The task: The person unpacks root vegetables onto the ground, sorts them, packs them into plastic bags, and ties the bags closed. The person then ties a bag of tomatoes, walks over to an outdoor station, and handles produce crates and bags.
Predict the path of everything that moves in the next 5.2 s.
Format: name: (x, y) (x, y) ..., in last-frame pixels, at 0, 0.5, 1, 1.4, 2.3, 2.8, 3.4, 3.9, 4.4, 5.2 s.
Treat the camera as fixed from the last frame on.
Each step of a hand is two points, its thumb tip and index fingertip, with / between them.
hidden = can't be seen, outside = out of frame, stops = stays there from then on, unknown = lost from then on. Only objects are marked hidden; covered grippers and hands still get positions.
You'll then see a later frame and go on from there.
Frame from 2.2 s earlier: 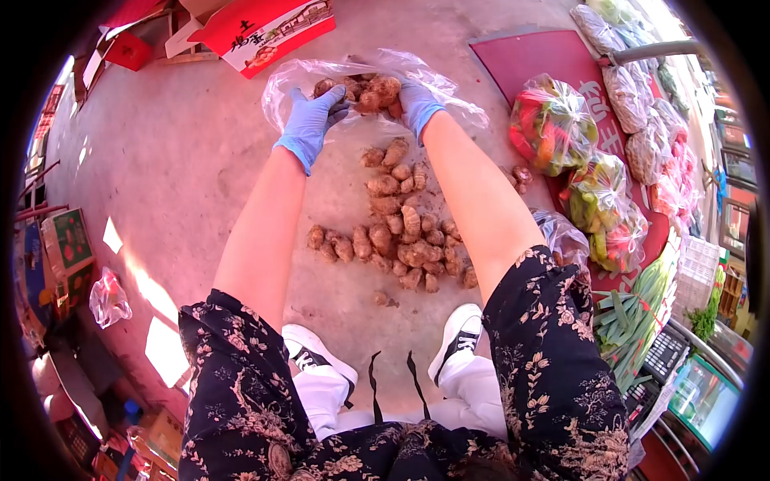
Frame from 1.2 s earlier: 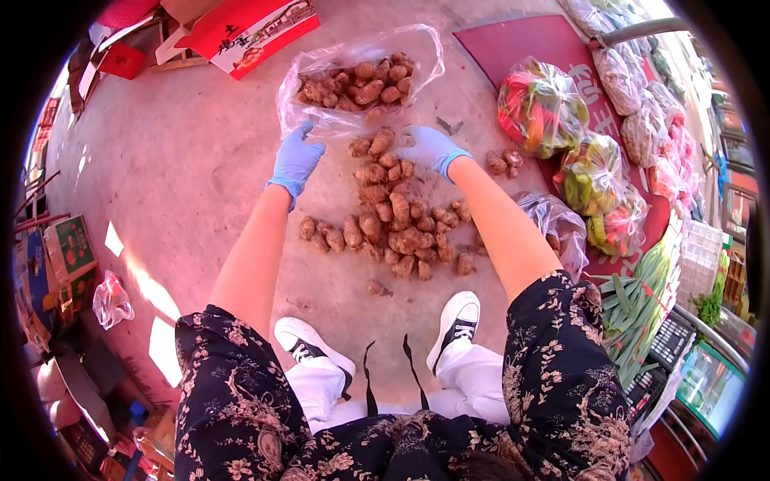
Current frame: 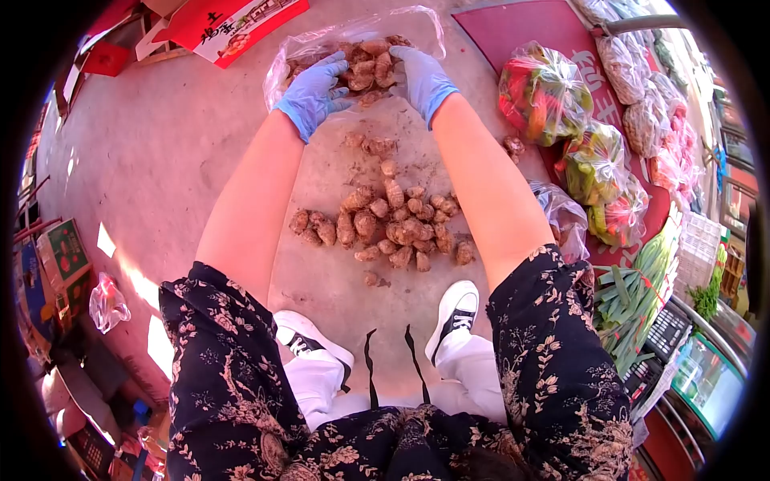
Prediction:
large clear plastic bag of taro: (355, 63) (355, 63) (355, 63) (355, 63) (355, 63) (355, 63) (352, 59) (339, 51) (292, 137) (279, 149)
heap of brown taro roots: (391, 222) (391, 222) (393, 205) (382, 197) (377, 212) (400, 212) stops
left hand: (341, 60)/(344, 58) (362, 265)/(376, 199) (365, 243)/(375, 208) (357, 206)/(348, 185) (358, 208)/(360, 206) (360, 43)/(353, 39) (297, 89)/(287, 98) (229, 68)/(241, 60) (213, 176)/(214, 144) (235, 211)/(237, 183)
right hand: (391, 46)/(384, 51) (456, 258)/(467, 189) (393, 234)/(385, 193) (403, 233)/(385, 207) (405, 233)/(403, 207) (372, 39)/(368, 47) (420, 38)/(458, 24) (413, 1)/outside (374, 65)/(375, 59) (362, 192)/(369, 166)

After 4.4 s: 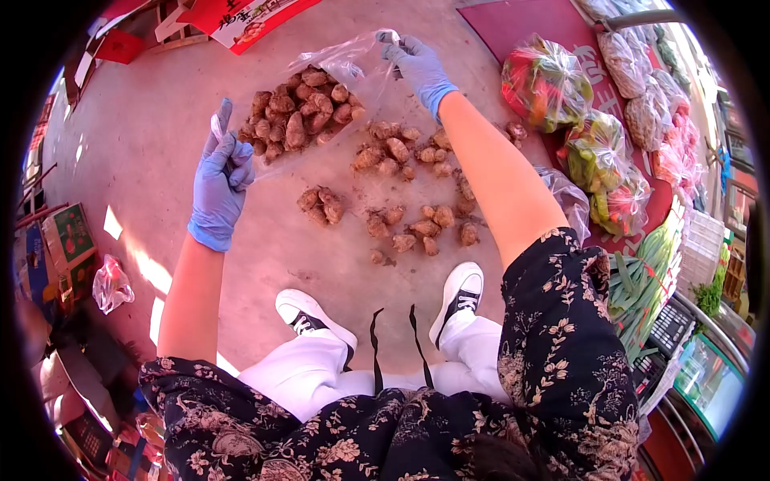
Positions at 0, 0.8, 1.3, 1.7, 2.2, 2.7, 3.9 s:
large clear plastic bag of taro: (307, 108) (296, 118) (296, 120) (293, 113) (302, 115) (306, 114) (292, 123)
left hand: (232, 135)/(234, 109) (249, 173)/(252, 150) (242, 180)/(242, 152) (235, 183)/(228, 150) (259, 176)/(257, 137) (267, 178)/(266, 145) (225, 185)/(227, 155)
right hand: (384, 47)/(385, 43) (370, 170)/(377, 145) (381, 178)/(377, 164) (263, 136)/(270, 131) (442, 153)/(442, 109) (437, 161)/(440, 138) (317, 230)/(313, 196)

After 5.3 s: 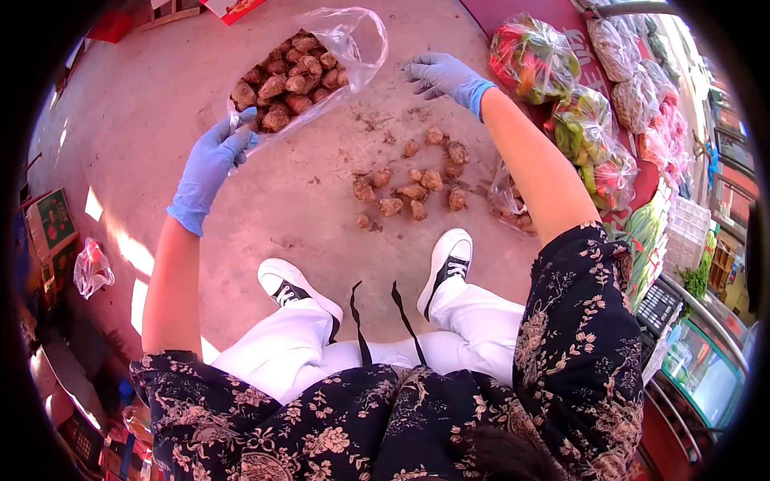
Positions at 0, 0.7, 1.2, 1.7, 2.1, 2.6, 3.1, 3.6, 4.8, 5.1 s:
large clear plastic bag of taro: (301, 75) (287, 84) stops
heap of brown taro roots: (415, 180) (425, 182) (416, 177) (406, 175) (271, 90) (279, 78) hidden hidden hidden hidden
handful of taro roots: hidden hidden hidden hidden (404, 209) (404, 209) (404, 209) (435, 205) (390, 213) (332, 145)
left hand: (246, 134)/(251, 116) (394, 222)/(410, 167) (408, 188)/(408, 160) (405, 174)/(395, 160) (266, 96)/(259, 84) (233, 85)/(220, 61) (359, 230)/(378, 203) (398, 199)/(435, 187) (377, 190)/(400, 200) (312, 122)/(335, 126)
right hand: (406, 69)/(405, 73) (448, 192)/(431, 134) (430, 187)/(417, 155) (410, 169)/(399, 157) (274, 81)/(270, 71) (335, 30)/(334, 27) (410, 170)/(396, 157) (459, 210)/(450, 192) (401, 184)/(392, 203) (344, 107)/(330, 126)

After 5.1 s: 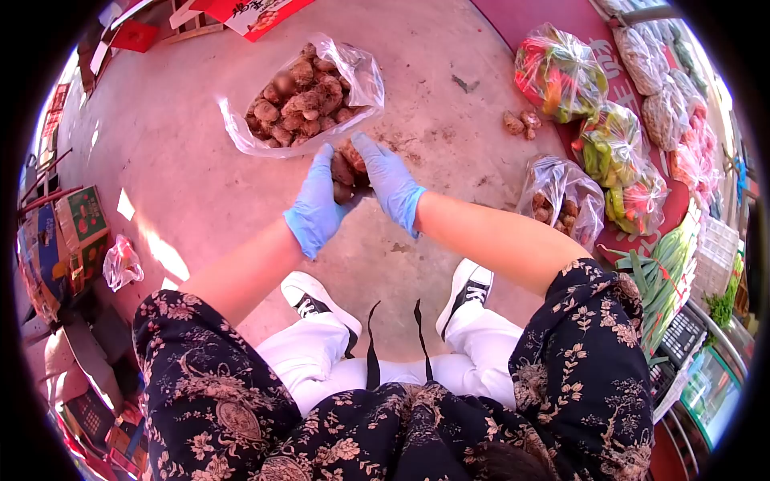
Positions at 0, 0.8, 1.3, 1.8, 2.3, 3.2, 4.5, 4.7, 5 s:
large clear plastic bag of taro: (303, 99) (295, 100) (294, 101) (411, 92) (501, 53) (472, 48) stops
small clump of taro roots: (521, 124) (521, 124) (521, 124) (521, 124) (521, 124) (515, 118) (140, 264) (126, 269) (121, 270)
handful of taro roots: (349, 171) (278, 109) hidden hidden hidden hidden hidden hidden hidden
left hand: (329, 148)/(353, 151) (243, 108)/(216, 115) (192, 124)/(211, 117) (292, 5)/(312, 6) outside (451, 46)/(446, 47) (131, 284)/(135, 282) (122, 280)/(129, 277) (115, 272)/(121, 270)
right hand: (357, 135)/(346, 152) (311, 80)/(331, 39) (377, 32)/(364, 44) (538, 17)/(518, 15) (577, 114)/(568, 97) (508, 126)/(517, 115) (135, 257)/(136, 251) (120, 260)/(122, 257) (115, 260)/(117, 258)

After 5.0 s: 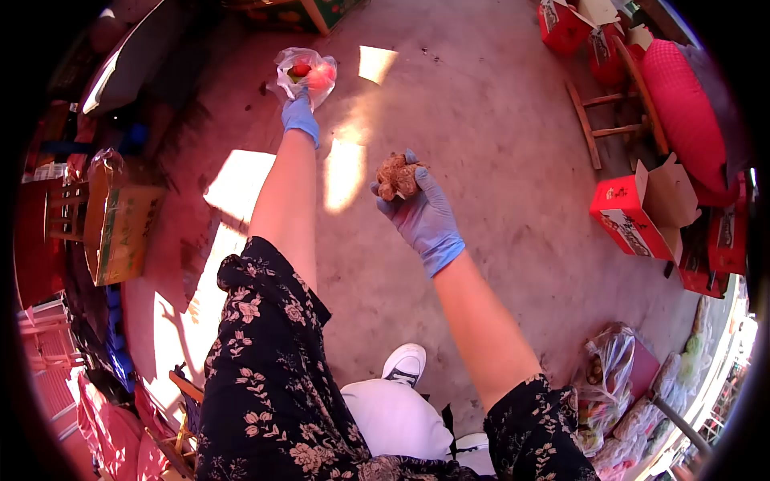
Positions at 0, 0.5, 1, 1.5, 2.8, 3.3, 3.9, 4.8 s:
smaller clear plastic taro bag: (537, 451) (537, 451) (537, 451) (537, 451) (551, 452) (551, 424) (538, 410) (526, 427)
small plastic bag of tomatoes: (306, 76) (358, 163) (445, 306) (582, 345) (587, 383) stops
small clump of taro roots: (398, 177) (449, 228) (445, 333) (579, 363) hidden hidden hidden hidden
batch of muddy taro roots: hidden hidden hidden hidden (561, 468) (557, 449) (539, 433) (549, 449)
left hand: (306, 88)/(307, 93) (374, 242)/(370, 217) (435, 359)/(444, 344) (572, 379)/(576, 371) (575, 431)/(572, 433) (558, 423)/(550, 421) (579, 408)/(583, 399) (543, 418)/(544, 416)
right hand: (422, 172)/(408, 158) (473, 225)/(449, 204) (471, 299)/(480, 275) (609, 356)/(610, 349) (569, 479)/(571, 477) (541, 463)/(538, 456) (557, 425)/(552, 422) (539, 457)/(538, 452)

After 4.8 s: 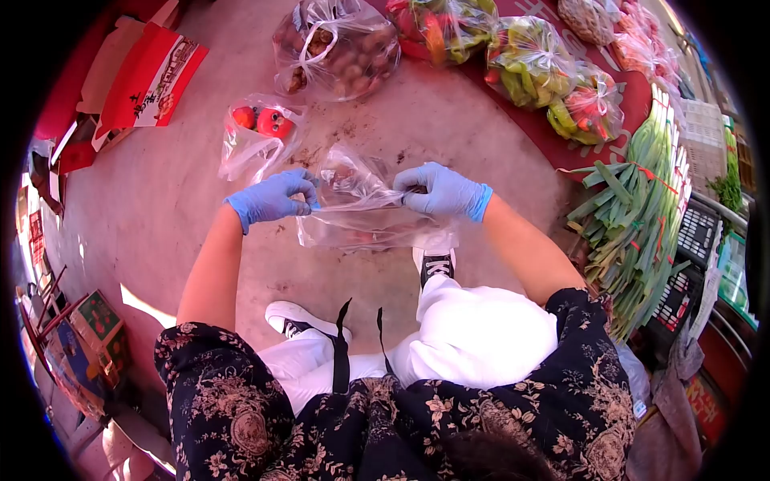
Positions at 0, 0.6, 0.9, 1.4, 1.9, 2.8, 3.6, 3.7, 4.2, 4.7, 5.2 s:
smaller clear plastic taro bag: (367, 204) (368, 165) (377, 140) (386, 134) (368, 134) (363, 155) (372, 137) (372, 124) (387, 159) (411, 128) (419, 113)
batch of muddy taro roots: (395, 181) (379, 198) stops
left hand: (308, 208)/(313, 201) (332, 222)/(330, 163) (322, 166)/(318, 162) (331, 163)/(325, 143) (309, 131)/(313, 122) (316, 145)/(327, 154) (299, 141)/(308, 139) (299, 122)/(309, 120) (324, 188)/(325, 171) (341, 123)/(345, 115) (361, 123)/(370, 129)
right hand: (408, 202)/(400, 200) (415, 214)/(413, 174) (434, 130)/(424, 134) (449, 127)/(445, 120) (416, 131)/(420, 121) (409, 143)/(400, 155) (440, 126)/(429, 125) (441, 110)/(430, 116) (439, 183)/(443, 173) (485, 102)/(475, 106) (406, 140)/(395, 122)

